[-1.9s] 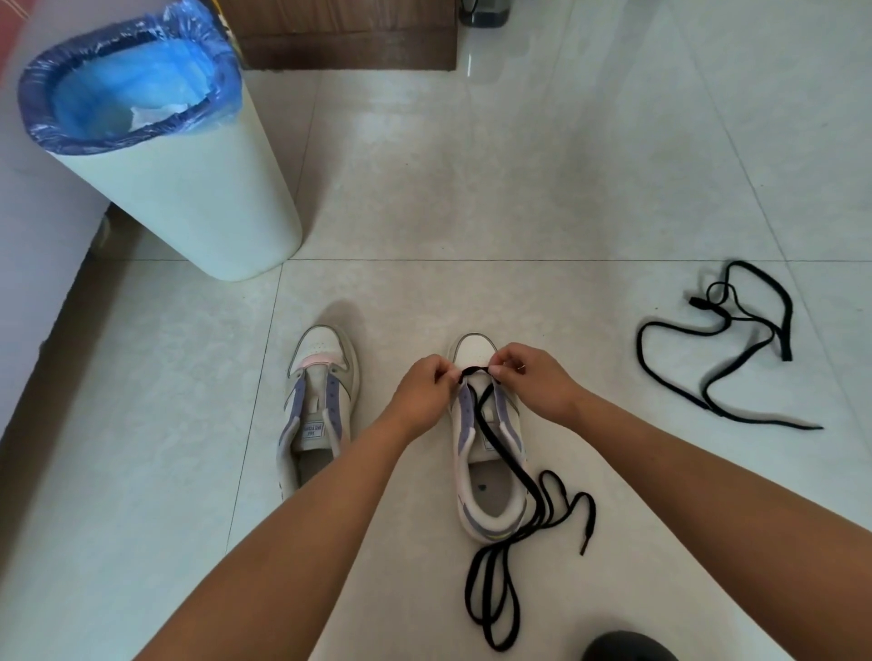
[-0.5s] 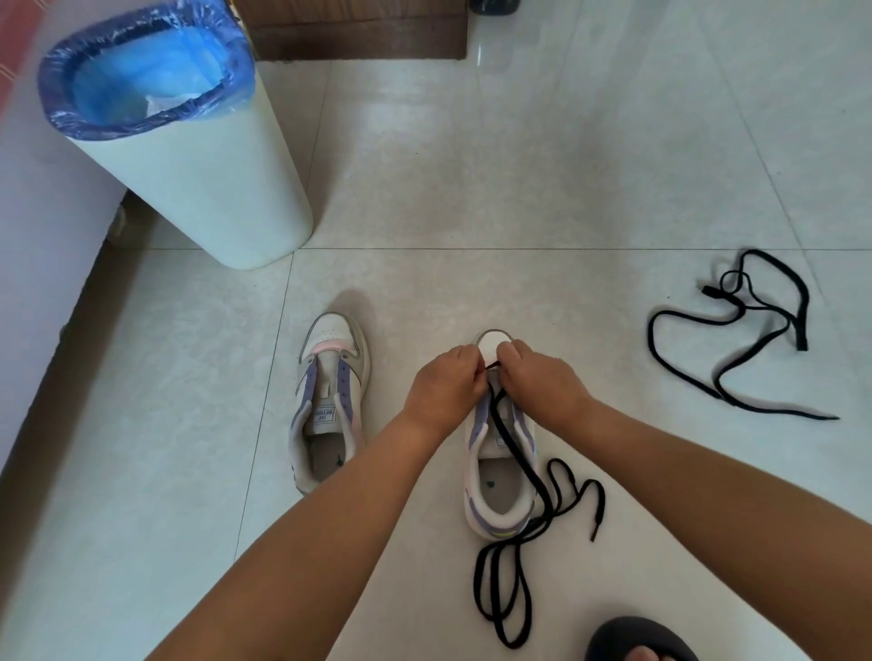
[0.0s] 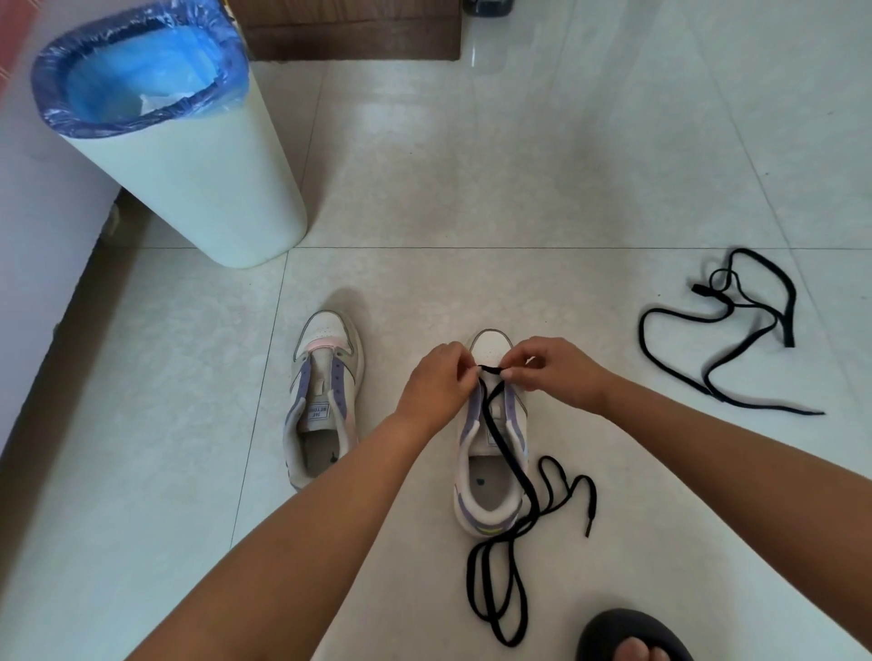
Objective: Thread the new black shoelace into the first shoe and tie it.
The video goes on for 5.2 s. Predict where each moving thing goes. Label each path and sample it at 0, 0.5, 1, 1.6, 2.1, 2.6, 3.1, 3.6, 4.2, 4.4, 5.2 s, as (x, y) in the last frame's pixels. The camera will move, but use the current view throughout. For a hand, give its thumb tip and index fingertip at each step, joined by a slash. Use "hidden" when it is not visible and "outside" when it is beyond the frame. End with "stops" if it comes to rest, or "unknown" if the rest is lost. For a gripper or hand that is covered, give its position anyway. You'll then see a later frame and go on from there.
white and purple sneaker: (490, 436) (492, 447) (493, 448) (494, 448) (492, 449) (496, 450) (495, 448) (497, 453) (497, 459) (497, 460) (504, 455)
black shoelace: (526, 512) (536, 520) (537, 522) (538, 525) (530, 529) (528, 530) (528, 529) (530, 531) (535, 536) stops
left hand: (473, 364)/(467, 367) (456, 380)/(464, 387) (460, 378)/(464, 383) (454, 384)/(465, 393) (472, 377)/(467, 388) (471, 375)/(470, 384) (472, 377)/(478, 372) (480, 383)/(475, 391) (487, 387)/(478, 376) (478, 385)/(476, 384) (480, 401)/(472, 396)
right hand: (503, 373)/(500, 371) (493, 374)/(494, 375) (476, 386)/(477, 384) (475, 385)/(472, 376) (474, 367)/(499, 378) (474, 364)/(497, 378) (508, 375)/(501, 375) (502, 385)/(494, 388) (499, 384)/(506, 388) (504, 396)/(501, 395) (508, 389)/(498, 390)

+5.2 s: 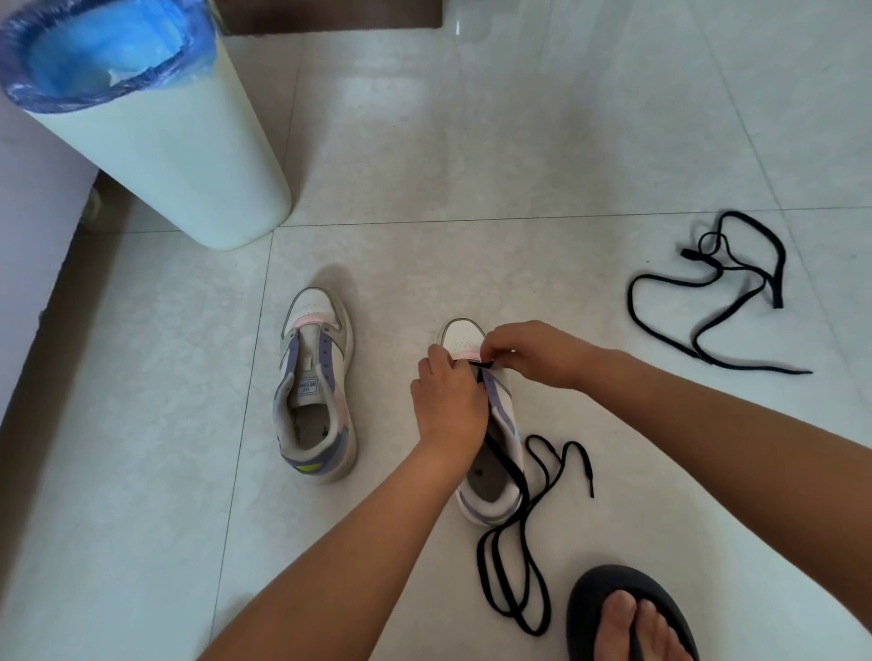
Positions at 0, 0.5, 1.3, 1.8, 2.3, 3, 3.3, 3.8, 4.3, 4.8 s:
white and purple sneaker: (493, 423) (493, 426) (489, 421) (479, 421) (471, 416) (499, 414) (507, 419) (510, 449) (508, 452) (516, 454)
black shoelace: (525, 502) (523, 502) (516, 506) (527, 498) (507, 526) (531, 511) (557, 511) (535, 448) (562, 504) (527, 538)
left hand: (469, 370)/(461, 366) (474, 373)/(470, 383) (481, 404)/(471, 411) (461, 413)/(439, 394) (433, 388)/(440, 319) (474, 415)/(457, 341) (502, 408)/(473, 339) (496, 416)/(490, 351) (479, 405)/(468, 357) (494, 403)/(478, 395)
right hand: (497, 358)/(486, 360) (492, 365)/(496, 368) (503, 393)/(498, 375) (478, 370)/(476, 364) (507, 486)/(520, 456) (499, 420)/(505, 458) (530, 402)/(527, 435) (530, 454)/(538, 486) (533, 479)/(528, 485) (504, 409)/(511, 398)

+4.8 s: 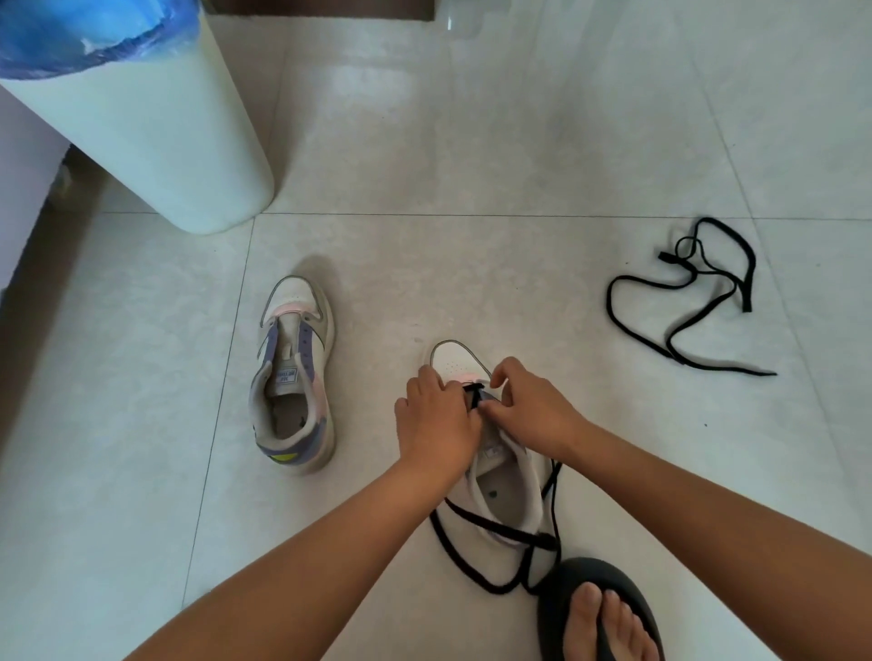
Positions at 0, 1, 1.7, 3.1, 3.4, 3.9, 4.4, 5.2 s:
white and purple sneaker: (493, 447) (472, 427) (467, 429) (483, 403) (483, 403) (484, 401) stops
black shoelace: (501, 529) (476, 496) (413, 487) (408, 364) (405, 362) (432, 419) (432, 431) (505, 337)
left hand: (473, 395)/(457, 388) (408, 366)/(425, 383) (356, 381)/(362, 412) (70, 436)/(71, 460) (232, 300)/(244, 310) (455, 345)/(454, 346) (470, 348)/(466, 349) (468, 348)/(463, 349)
right hand: (483, 401)/(490, 392) (453, 384)/(476, 406) (452, 341)/(441, 335) (494, 306)/(491, 313) (470, 310)/(471, 310) (496, 348)/(487, 355) (493, 368)/(483, 356) (605, 245)/(594, 247)

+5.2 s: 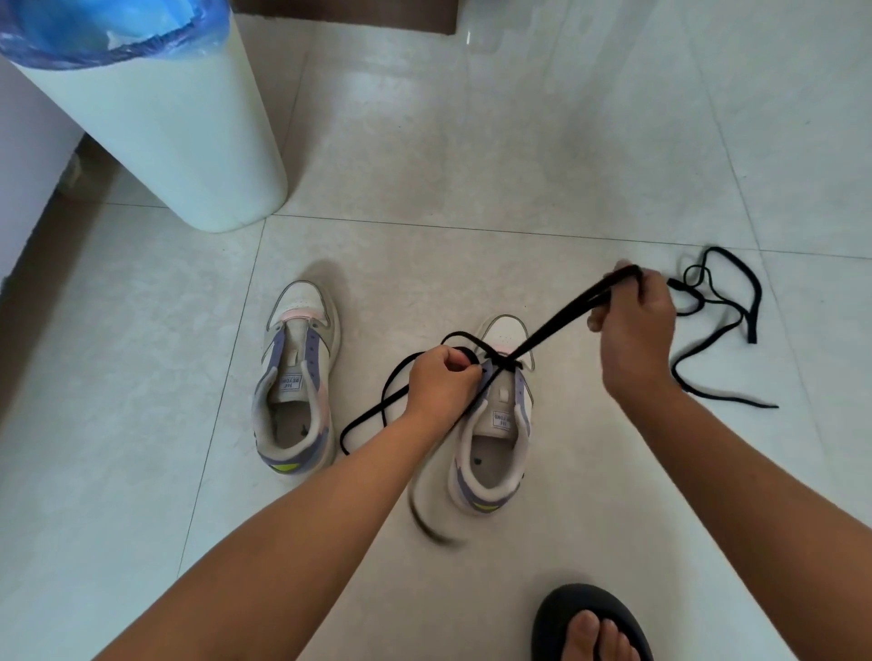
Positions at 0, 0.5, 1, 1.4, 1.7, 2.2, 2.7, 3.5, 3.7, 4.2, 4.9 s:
white and purple sneaker: (495, 416) (494, 416) (492, 417) (493, 418) (494, 402) (483, 384) (481, 384) (478, 383) (480, 382) (472, 387) (467, 427)
black shoelace: (515, 357) (538, 366) (570, 369) (556, 369) (507, 355) (509, 340) (493, 386) (486, 392) (481, 407) (471, 401) (467, 450)
left hand: (476, 365)/(471, 366) (473, 367)/(468, 366) (480, 369)/(477, 367) (480, 444)/(453, 415) (466, 412)/(448, 412) (460, 393)/(446, 399) (461, 394)/(445, 401) (452, 399)/(443, 401) (452, 397)/(445, 401) (451, 398)/(439, 409) (449, 451)/(437, 458)
right hand: (621, 273)/(612, 274) (712, 340)/(704, 338) (489, 374)/(492, 373) (497, 376)/(488, 366) (576, 457)/(533, 435) (615, 533)/(611, 522) (477, 346)/(486, 349) (526, 510)/(539, 518) (531, 615)/(551, 611) (486, 493)/(489, 483) (499, 426)/(499, 400)

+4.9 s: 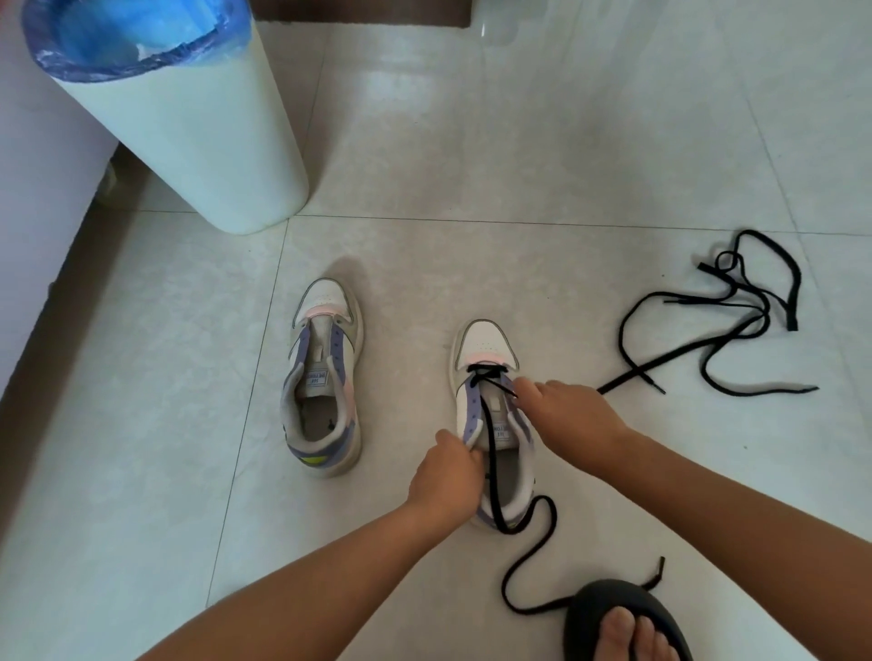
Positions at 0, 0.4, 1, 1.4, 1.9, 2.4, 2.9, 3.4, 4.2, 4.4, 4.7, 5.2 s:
white and purple sneaker: (492, 420) (496, 426) (495, 430) (485, 436) (487, 442) (486, 438) (478, 437) (469, 429) (431, 403) (431, 401) (435, 405) (438, 411)
black shoelace: (492, 443) (497, 442) (488, 443) (491, 472) (491, 471) (510, 502) (497, 451) (487, 442) (476, 357) (482, 363) (480, 385) (459, 429)
left hand: (474, 444)/(462, 451) (483, 367)/(465, 365) (459, 378)/(469, 392) (458, 386)/(470, 397) (459, 410)/(451, 411) (464, 459)/(450, 445) (456, 453)/(441, 438) (448, 442)/(435, 436) (412, 422)/(398, 433) (414, 420)/(401, 429) (434, 423)/(401, 414) (434, 348)/(436, 344)
right hand: (525, 419)/(524, 392) (508, 397)/(522, 396) (519, 391)/(526, 401) (487, 404)/(490, 392) (481, 403)/(482, 401) (504, 456)/(498, 435) (517, 393)/(534, 404) (610, 376)/(612, 389) outside outside (685, 415)/(685, 444) (477, 360)/(476, 353)

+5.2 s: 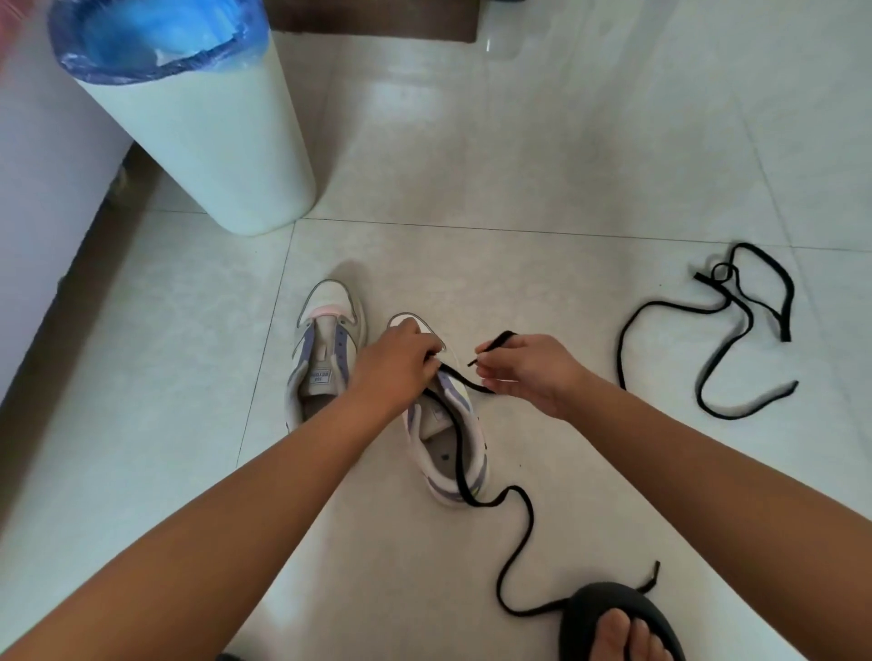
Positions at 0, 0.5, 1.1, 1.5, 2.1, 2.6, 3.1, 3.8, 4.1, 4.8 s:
white and purple sneaker: (439, 412) (442, 417) (440, 411) (441, 409) (461, 413) (477, 390) (481, 395) (490, 391) (481, 401) (493, 411)
black shoelace: (459, 429) (459, 434) (458, 434) (460, 432) (498, 434) (489, 400) (489, 440) (501, 444) (491, 444) (486, 435)
left hand: (436, 349)/(438, 345) (438, 347)/(434, 352) (427, 367)/(436, 367) (429, 363)/(435, 364) (409, 346)/(409, 356) (324, 619)/(328, 609) (479, 360)/(470, 357) (503, 406)/(487, 417) (493, 421)/(475, 433) (479, 428)/(465, 439)
right hand: (479, 362)/(478, 355) (457, 362)/(463, 346) (451, 368)/(454, 356) (439, 368)/(451, 366) (489, 378)/(503, 361) (510, 367)/(519, 354) (488, 383)/(506, 377) (503, 386)/(517, 392) (490, 405)/(505, 397) (536, 359)/(531, 353)

